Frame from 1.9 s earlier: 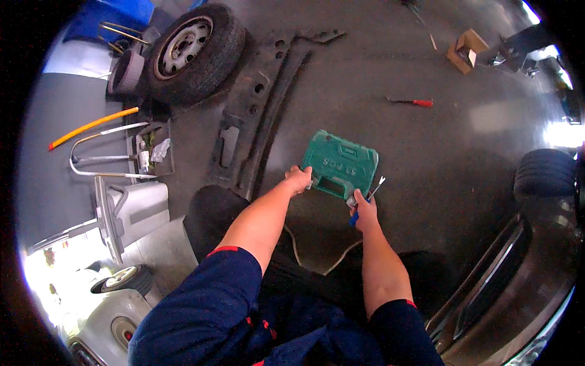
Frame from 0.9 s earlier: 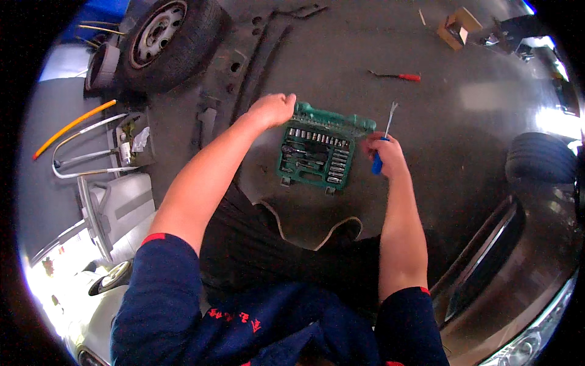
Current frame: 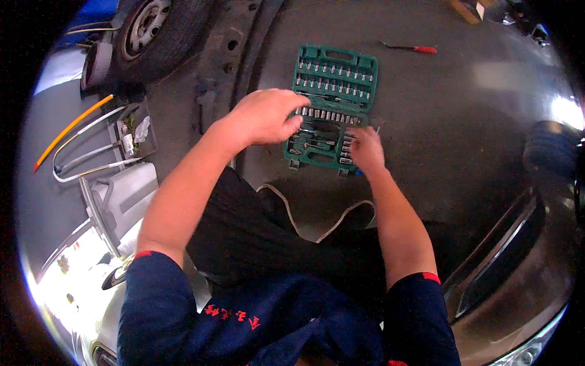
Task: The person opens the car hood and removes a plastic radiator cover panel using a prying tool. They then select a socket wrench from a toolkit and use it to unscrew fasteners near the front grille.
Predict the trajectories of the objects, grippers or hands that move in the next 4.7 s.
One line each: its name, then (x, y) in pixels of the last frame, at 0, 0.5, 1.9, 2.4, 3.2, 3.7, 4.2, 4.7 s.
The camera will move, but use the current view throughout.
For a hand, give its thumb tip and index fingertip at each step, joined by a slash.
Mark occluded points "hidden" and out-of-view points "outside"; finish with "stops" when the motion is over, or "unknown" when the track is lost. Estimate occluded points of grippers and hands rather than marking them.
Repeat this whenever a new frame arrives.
ratchet wrench with dark handle: (317, 132) (311, 130) (362, 158) (371, 144) (369, 155) (366, 150) (370, 147) (351, 150)
chrome deep socket: hidden hidden hidden hidden (344, 132) (336, 132) (341, 132) (329, 98)
left hand: (298, 120)/(303, 101) (282, 110)/(282, 99) (282, 107)/(283, 98) (280, 107)/(282, 98) (328, 138)/(339, 121) (324, 141)/(331, 125) (322, 140)/(329, 127) (325, 109)/(329, 101)
right hand: (356, 142)/(352, 128) (319, 133)/(321, 130) (344, 151)/(341, 133) (345, 143)/(343, 137) (366, 114)/(359, 120) (357, 116)/(353, 119) (356, 116)/(353, 111) (362, 112)/(342, 111)

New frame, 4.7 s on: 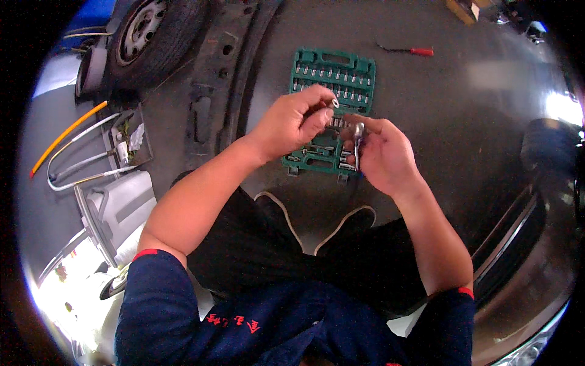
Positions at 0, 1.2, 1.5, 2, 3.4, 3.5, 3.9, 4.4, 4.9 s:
ratchet wrench with dark handle: (357, 157) (344, 164) (338, 203) outside hidden hidden hidden hidden hidden
chrome deep socket: (333, 102) (331, 119) (330, 165) outside hidden hidden hidden hidden hidden
left hand: (329, 114)/(333, 106) (324, 117)/(326, 112) (321, 152)/(323, 144) outside/(331, 360) (375, 352)/(358, 342) (366, 348)/(347, 338) (473, 331)/(463, 321) (458, 335)/(448, 326) (429, 338)/(420, 331)
right hand: (366, 117)/(346, 116) (349, 120)/(331, 119) (338, 162)/(331, 168) outside unknown

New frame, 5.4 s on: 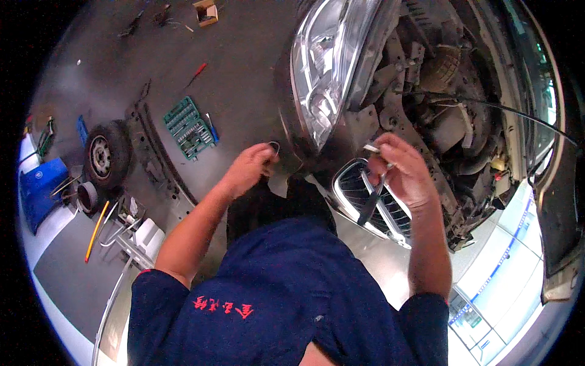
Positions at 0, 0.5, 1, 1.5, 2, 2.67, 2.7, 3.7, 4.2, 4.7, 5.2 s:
ratchet wrench with dark handle: (378, 188) (324, 247) (240, 273) (135, 265) (111, 274) (259, 191) (259, 198) (229, 153) (221, 131) (213, 127) (209, 164)
chrome deep socket: (371, 148) (309, 215) (202, 250) (113, 241) (81, 245) (250, 175) (252, 180) (227, 153) (214, 132) (208, 131) hidden
chrome deep socket: hidden hidden hidden hidden hidden hidden hidden (202, 134) (198, 158) (200, 173) (180, 167)
left hand: (266, 155)/(273, 159) (304, 221)/(300, 211) (199, 251)/(191, 246) (109, 246)/(107, 239) (71, 245)/(69, 235) (176, 168)/(178, 169) (180, 168)/(182, 171) (204, 130)/(202, 135) (194, 158)/(194, 159) (196, 173)/(200, 175) (183, 165)/(186, 165)
right hand: (383, 145)/(375, 148) (313, 194)/(302, 205) (235, 250)/(207, 231) (125, 257)/(119, 233) (97, 261)/(85, 231) (248, 182)/(255, 174) (249, 184)/(256, 177) (222, 156)/(231, 152) (214, 133)/(217, 130) (208, 131)/(211, 124) (206, 154)/(205, 157)

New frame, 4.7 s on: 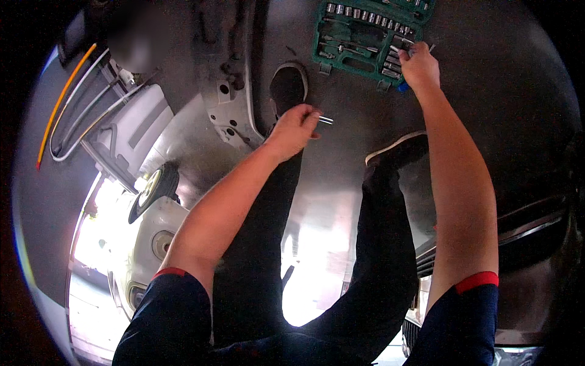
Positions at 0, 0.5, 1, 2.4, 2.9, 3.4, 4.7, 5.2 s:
ratchet wrench with dark handle: (417, 60) (405, 250) outside outside outside outside outside outside
chrome deep socket: (323, 119) (346, 212) outside hidden hidden hidden hidden hidden
left hand: (317, 113)/(317, 116) (364, 228)/(367, 215) outside outside/(454, 365) (444, 364)/(448, 351) outside outside outside
right hand: (401, 52)/(415, 47) (426, 235)/(412, 216) outside outside outside/(478, 363) (475, 365)/(471, 360) outside (370, 311)/(366, 310)

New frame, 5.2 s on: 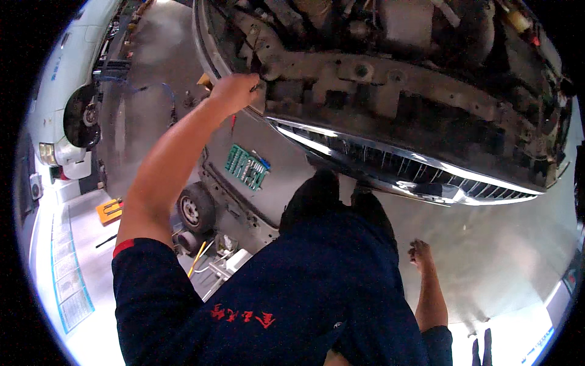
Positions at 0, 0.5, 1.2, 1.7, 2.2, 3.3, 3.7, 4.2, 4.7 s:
ratchet wrench with dark handle: (233, 88) (228, 91) (229, 96) (239, 96) (249, 103) (281, 75) stops
left hand: (256, 90)/(249, 82) (251, 94)/(246, 84) (254, 89)/(248, 84) (245, 99)/(249, 86) (263, 89)/(256, 88) (264, 86)/(266, 87) (278, 89)/(273, 86) (280, 88)/(276, 84) (281, 91)/(277, 89)
right hand: (416, 239)/(412, 243) (412, 227)/(410, 228) (405, 231)/(405, 231) (406, 233)/(404, 233) (410, 234)/(410, 232) (284, 80)/(273, 75) (278, 87)/(278, 76) stops

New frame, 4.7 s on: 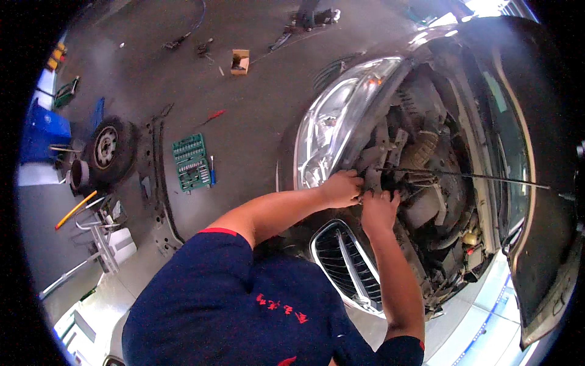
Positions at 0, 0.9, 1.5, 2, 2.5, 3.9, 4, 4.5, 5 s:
right hand: (366, 206)/(367, 200) (364, 199)/(370, 192) (365, 200)/(369, 195) (363, 201)/(367, 196) (364, 199)/(368, 195) (358, 196)/(366, 194) (359, 199)/(366, 201) (360, 202)/(367, 198) (357, 196)/(366, 192)

